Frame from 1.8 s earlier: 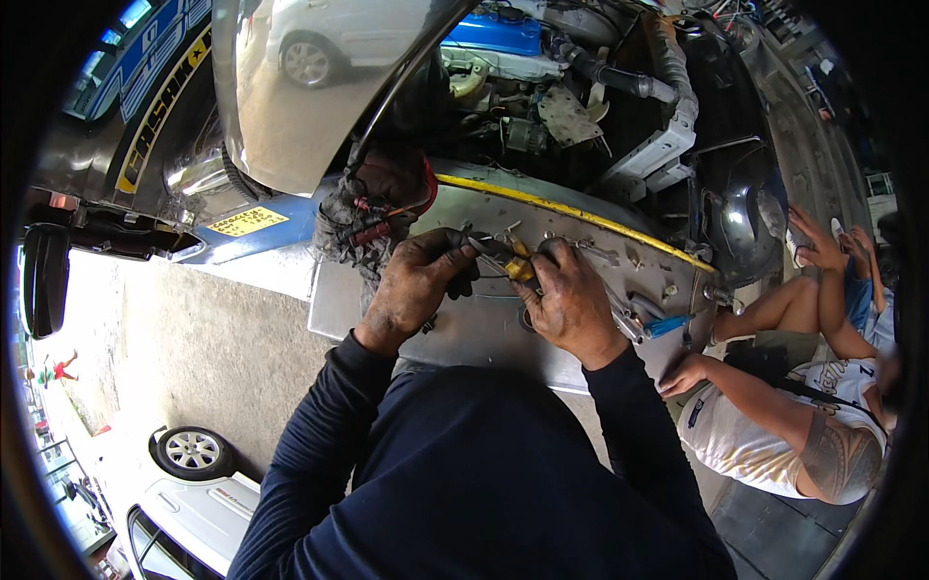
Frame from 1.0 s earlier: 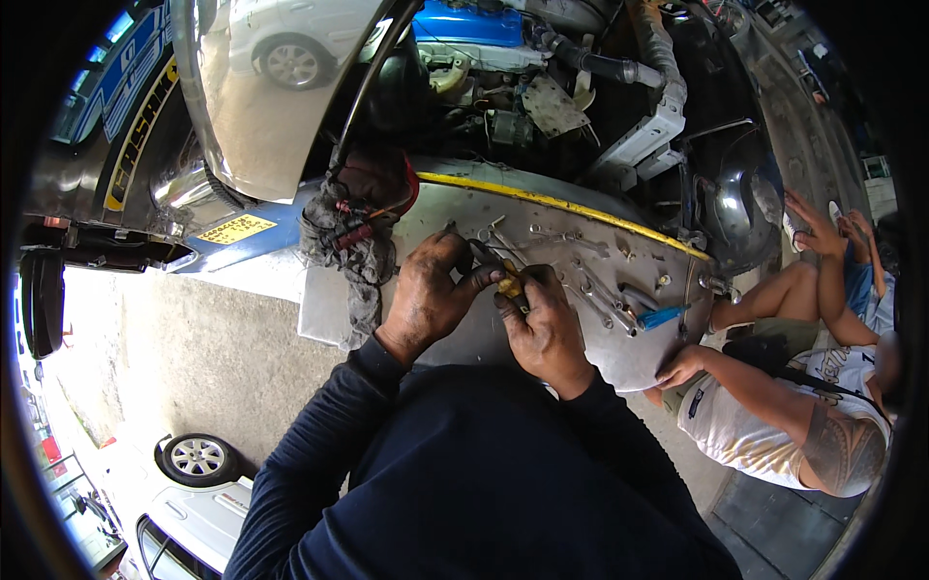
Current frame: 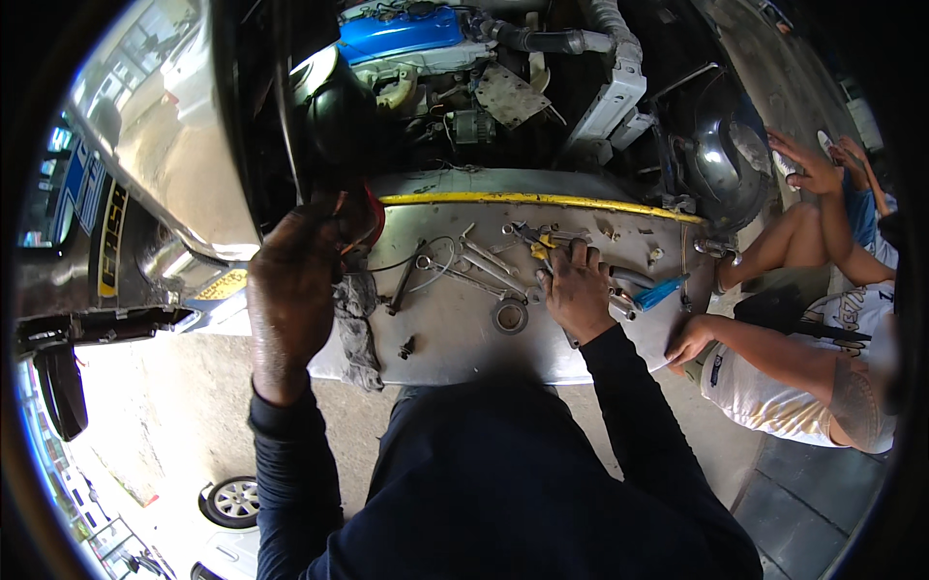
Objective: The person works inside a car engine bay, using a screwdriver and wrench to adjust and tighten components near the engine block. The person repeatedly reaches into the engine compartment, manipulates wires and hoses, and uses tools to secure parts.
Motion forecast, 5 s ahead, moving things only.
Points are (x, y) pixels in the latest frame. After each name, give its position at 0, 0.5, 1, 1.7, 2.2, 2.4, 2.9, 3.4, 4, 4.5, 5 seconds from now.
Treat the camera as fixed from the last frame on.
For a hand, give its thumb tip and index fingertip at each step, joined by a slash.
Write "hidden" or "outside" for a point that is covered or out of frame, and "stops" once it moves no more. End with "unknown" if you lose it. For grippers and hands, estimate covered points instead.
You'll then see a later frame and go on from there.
thin blue wire: (450, 252) (461, 234) (465, 211) (481, 203) (494, 191) stops
left hand: (330, 224)/(338, 202) (400, 72)/(401, 68) (424, 104)/(428, 110) (428, 122)/(431, 125) stops
right hand: (545, 277)/(559, 256) (526, 190)/(535, 176) (446, 114)/(446, 121) (438, 125)/(434, 121) (436, 126)/(437, 119) (442, 119)/(438, 111) (438, 126)/(438, 122) stops

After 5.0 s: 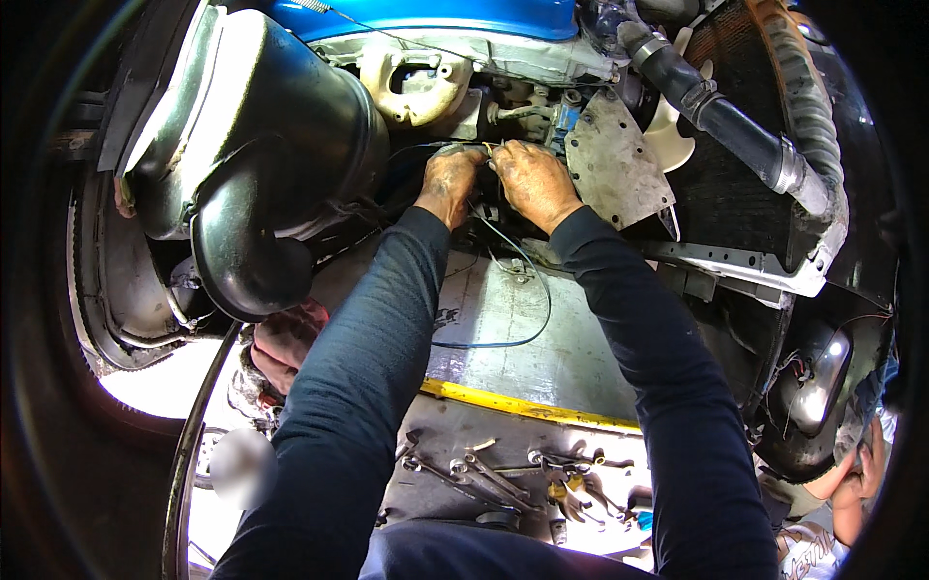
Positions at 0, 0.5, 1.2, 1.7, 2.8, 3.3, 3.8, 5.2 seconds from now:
yellow-handled pliers: (568, 489) (568, 489) (568, 489) (568, 489) (561, 481) (574, 283) (505, 159) (519, 170)
thin blue wire: (549, 294) (550, 292) (550, 294) (550, 296) (558, 261) (503, 315) (535, 319) (545, 291)
right hand: (498, 165)/(501, 159) (503, 154)/(502, 162) (501, 161)/(505, 158) (501, 152)/(500, 160) (558, 513)/(576, 492) (577, 341)/(595, 330) (505, 205)/(513, 164) (517, 166)/(501, 173)

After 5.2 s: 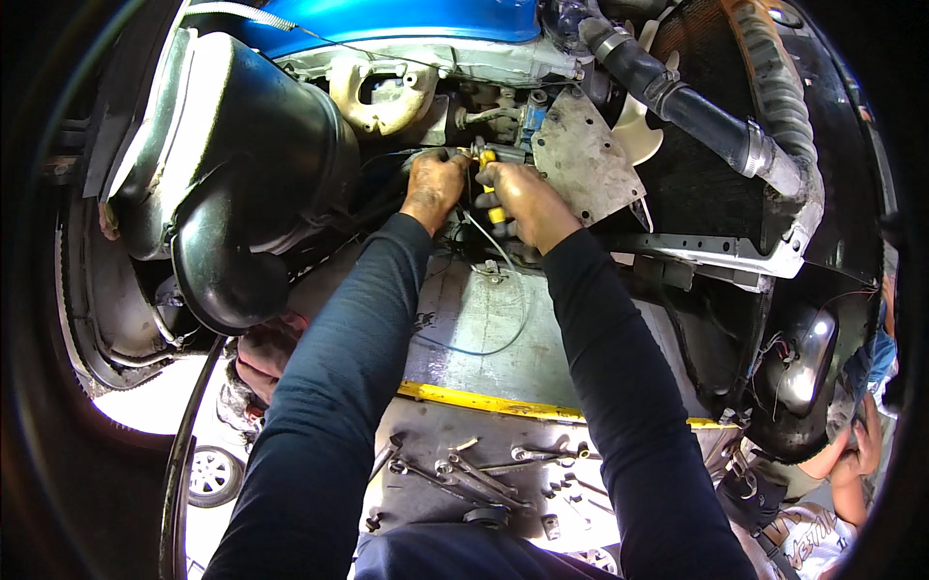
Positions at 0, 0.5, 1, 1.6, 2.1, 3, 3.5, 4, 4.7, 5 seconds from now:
yellow-handled pliers: (489, 173) (477, 163) (473, 160) (510, 164) (501, 160) (490, 161) stops
thin blue wire: (521, 290) (526, 287) (520, 275) (517, 288) (492, 275) (520, 249) (535, 263) (522, 305) stops
left hand: (464, 156)/(462, 160) (451, 160)/(459, 159) (459, 149)/(469, 150) (462, 165)/(464, 161) (455, 148)/(434, 163) (457, 172)/(461, 179) (445, 161)/(454, 172) (442, 160)/(433, 166) (437, 176)/(439, 166) (422, 182)/(425, 171)
right hand: (486, 168)/(471, 177) (485, 207)/(485, 170) (474, 189)/(488, 172) (498, 188)/(492, 188) (498, 184)/(497, 185) (486, 192)/(497, 184) (488, 196)/(505, 190) (494, 193)/(495, 194) stops

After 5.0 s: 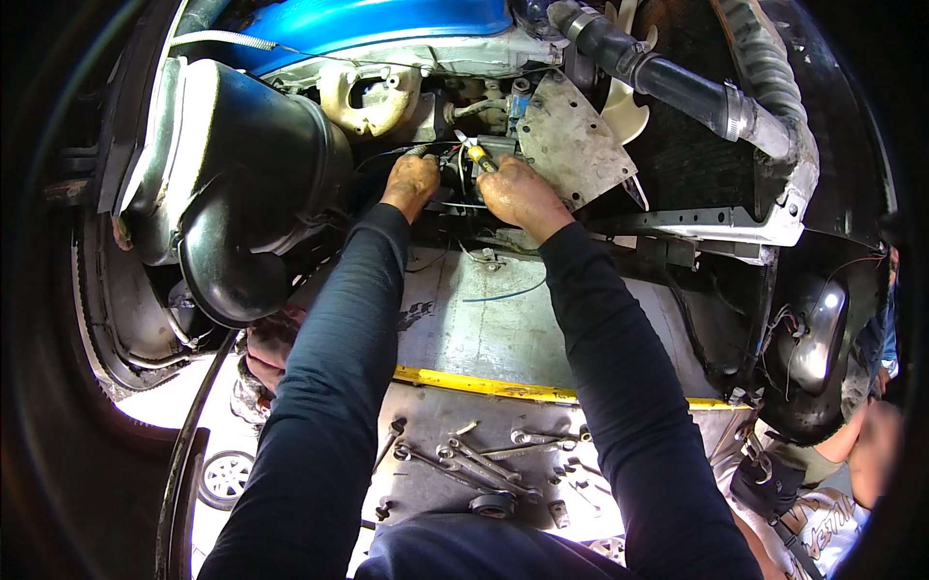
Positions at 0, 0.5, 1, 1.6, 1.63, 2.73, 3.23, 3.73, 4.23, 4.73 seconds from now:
yellow-handled pliers: (479, 155) (562, 192) (572, 484) (563, 474) stops
thin blue wire: (523, 291) (552, 212) (542, 195) (550, 205) (551, 206) (454, 303) (465, 271) (458, 272) (455, 186) (454, 197)
roll of black electrical tape: (492, 505) (492, 505) (492, 505) (491, 509) (493, 508) (458, 226) (470, 152) (454, 164) (454, 172) (451, 177)
left hand: (420, 178)/(423, 167) (421, 174)/(419, 162) (424, 150)/(420, 148) (405, 164)/(417, 155) (405, 166)/(416, 156) (437, 168)/(438, 161) (423, 180)/(433, 157) (420, 158)/(421, 155) (429, 159)/(426, 148) (426, 159)/(408, 143)
right hand: (485, 188)/(489, 186) (598, 291)/(604, 277) (574, 514)/(583, 500) (513, 533)/(495, 521) (512, 532)/(496, 520) (447, 231)/(448, 244) (470, 173)/(468, 166) (464, 179)/(459, 177) (465, 180)/(458, 182) (460, 166)/(449, 172)

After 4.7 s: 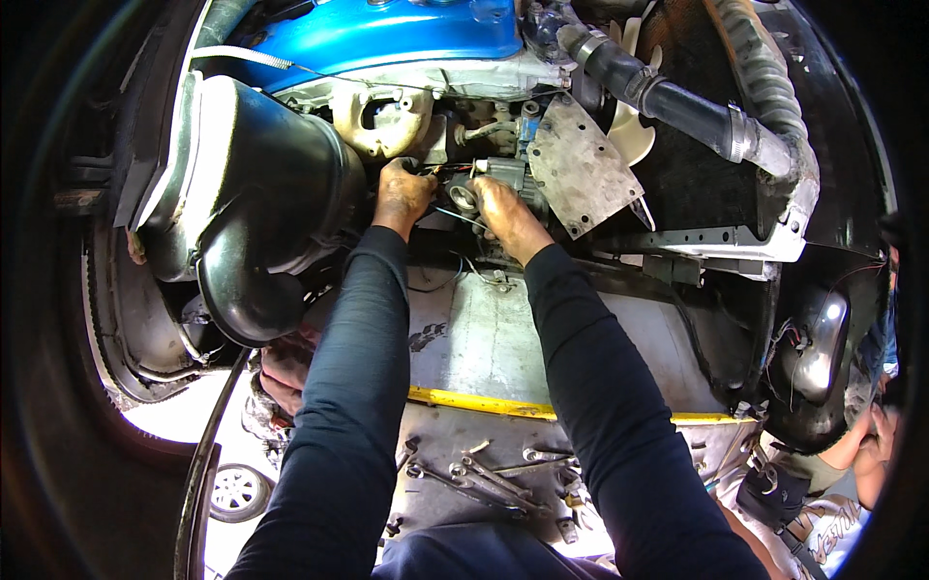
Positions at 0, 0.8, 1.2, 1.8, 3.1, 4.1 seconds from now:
thin blue wire: (464, 219) (458, 219) (459, 228) (471, 249) hidden (469, 227)
roll of black electrical tape: (462, 199) (454, 191) (452, 191) (449, 151) (444, 171) (450, 156)
left hand: (437, 181)/(419, 164) (414, 188)/(420, 171) (413, 205)/(429, 175) (451, 177)/(438, 173) (431, 167)/(423, 165) (441, 183)/(435, 171)
right hand: (471, 188)/(460, 194) (463, 171)/(450, 185) (461, 179)/(450, 186) (457, 143)/(464, 153) (451, 181)/(454, 178) (446, 155)/(457, 143)

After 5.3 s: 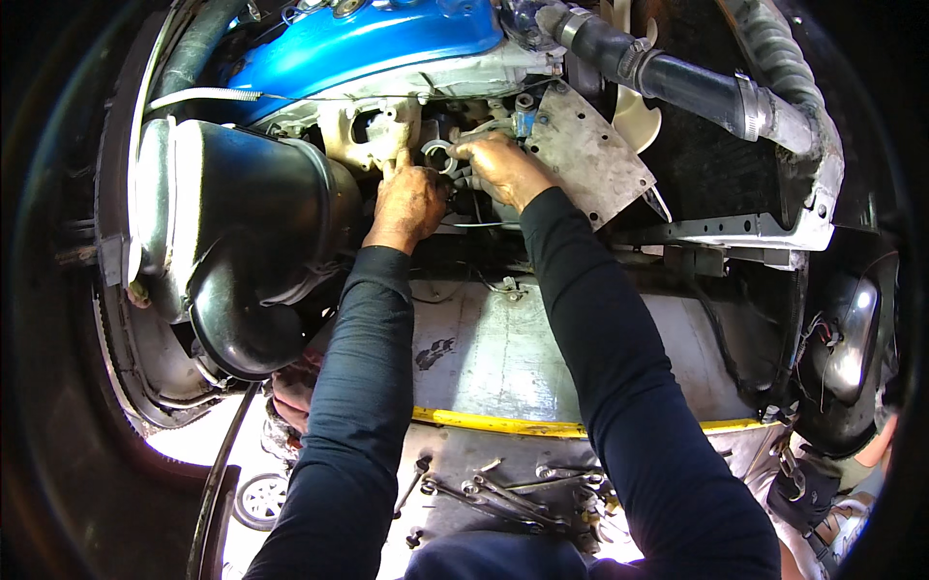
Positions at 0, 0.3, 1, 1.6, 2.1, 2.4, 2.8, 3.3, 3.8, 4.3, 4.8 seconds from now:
thin blue wire: (482, 225) (487, 221) (485, 214) (485, 218) (479, 213) (472, 219) (477, 251) (483, 241) (478, 242) (474, 232) (482, 244)
roll of black electrical tape: (440, 158) (452, 148) (457, 173) (437, 158) (450, 159) (450, 182) (461, 200) (432, 180) (461, 203) (470, 184) (431, 194)
left hand: (445, 186)/(437, 177) (450, 178)/(444, 171) (436, 173)/(430, 173) (441, 196)/(441, 180) (442, 187)/(433, 179) (436, 175)/(430, 172) (437, 197)/(427, 191) (443, 209)/(445, 191) (442, 199)/(433, 190) (441, 195)/(437, 186) (437, 202)/(439, 186)
right hand: (445, 149)/(445, 154) (448, 149)/(458, 168) (452, 178)/(457, 178) (442, 161)/(461, 159) (445, 158)/(451, 161) (455, 189)/(462, 189) (455, 219)/(464, 209) (451, 186)/(443, 172) (459, 220)/(474, 210) (460, 189)/(462, 190) (474, 161)/(456, 164)

